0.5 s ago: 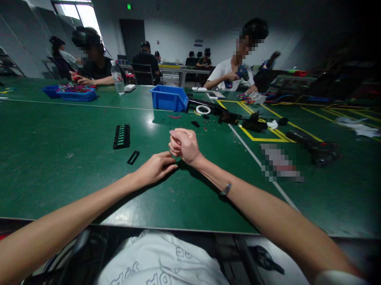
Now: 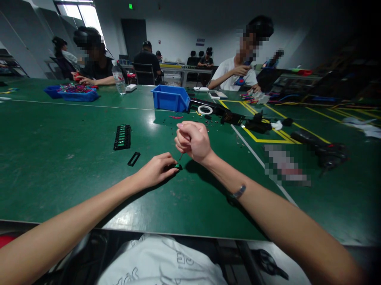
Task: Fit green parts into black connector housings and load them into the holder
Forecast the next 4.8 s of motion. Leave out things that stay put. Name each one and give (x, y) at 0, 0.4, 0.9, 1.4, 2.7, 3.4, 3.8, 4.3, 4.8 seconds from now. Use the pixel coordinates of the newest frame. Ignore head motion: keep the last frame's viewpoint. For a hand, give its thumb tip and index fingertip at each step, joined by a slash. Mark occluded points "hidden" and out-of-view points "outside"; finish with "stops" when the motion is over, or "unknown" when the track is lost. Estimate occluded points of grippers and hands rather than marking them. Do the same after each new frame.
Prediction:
green-handled screwdriver: (183, 150) (180, 156) (180, 156) (181, 155) (180, 161) (191, 142) (189, 141) (188, 146) (188, 146)
empty black rectangular housing frame: (134, 158) (134, 158) (134, 158) (134, 158) (134, 158) (134, 158) (136, 156) (139, 154) (152, 159)
left hand: (178, 170)/(179, 169) (179, 171)/(178, 168) (178, 170)/(180, 167) (178, 170)/(179, 168) (179, 171)/(179, 169) (177, 171)/(178, 168) (167, 163)/(167, 162) (148, 154)/(139, 153) (161, 163)/(158, 158)
right hand: (177, 126)/(190, 139) (170, 134)/(182, 146) (169, 134)/(181, 147) (169, 134)/(180, 149) (168, 137)/(180, 149) (182, 116)/(195, 130) (185, 145)/(182, 139) (179, 164)/(175, 159) (180, 169)/(176, 164)

